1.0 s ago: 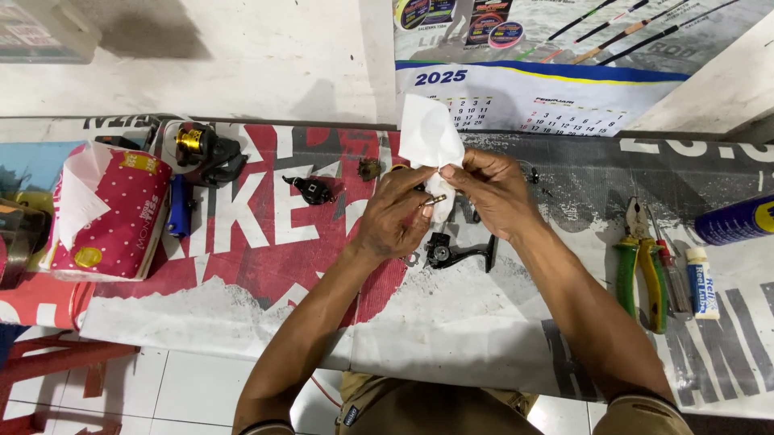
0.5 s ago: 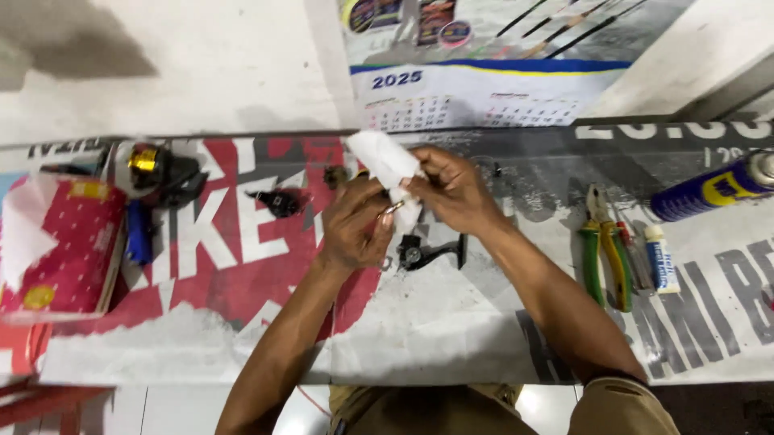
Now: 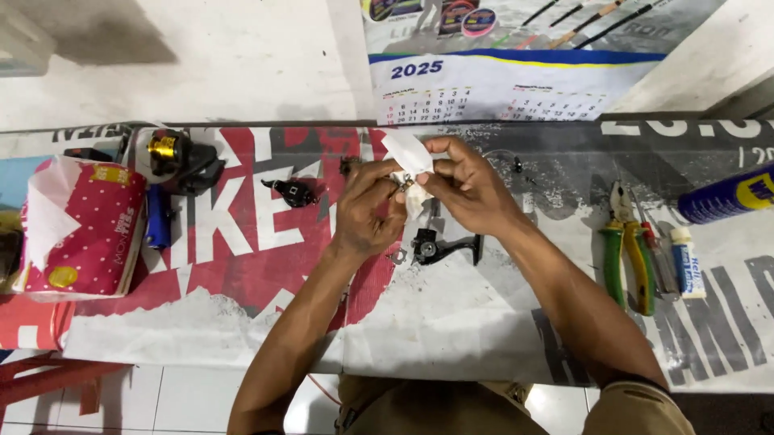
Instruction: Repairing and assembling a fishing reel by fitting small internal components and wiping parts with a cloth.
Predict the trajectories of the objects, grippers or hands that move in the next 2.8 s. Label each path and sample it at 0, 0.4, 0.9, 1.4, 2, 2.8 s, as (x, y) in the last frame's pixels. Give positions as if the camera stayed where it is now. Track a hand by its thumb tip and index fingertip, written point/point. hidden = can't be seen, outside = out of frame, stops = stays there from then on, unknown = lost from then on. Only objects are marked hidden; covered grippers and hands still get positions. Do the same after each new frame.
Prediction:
white tissue: (411, 162) (410, 160) (404, 158) (390, 166) (454, 155) (470, 212)
small metal pinion gear: (405, 185) (403, 180) (398, 181) (403, 179) (408, 178) (437, 191)
left hand: (398, 192)/(394, 202) (393, 188)/(392, 194) (396, 185)/(387, 200) (395, 182)/(388, 199) (404, 183)/(415, 176) (431, 198)/(432, 189)
right hand: (418, 172)/(415, 149) (425, 165)/(421, 163) (425, 172)/(417, 175) (427, 179)/(407, 163) (481, 137)/(464, 137) (454, 205)/(434, 179)

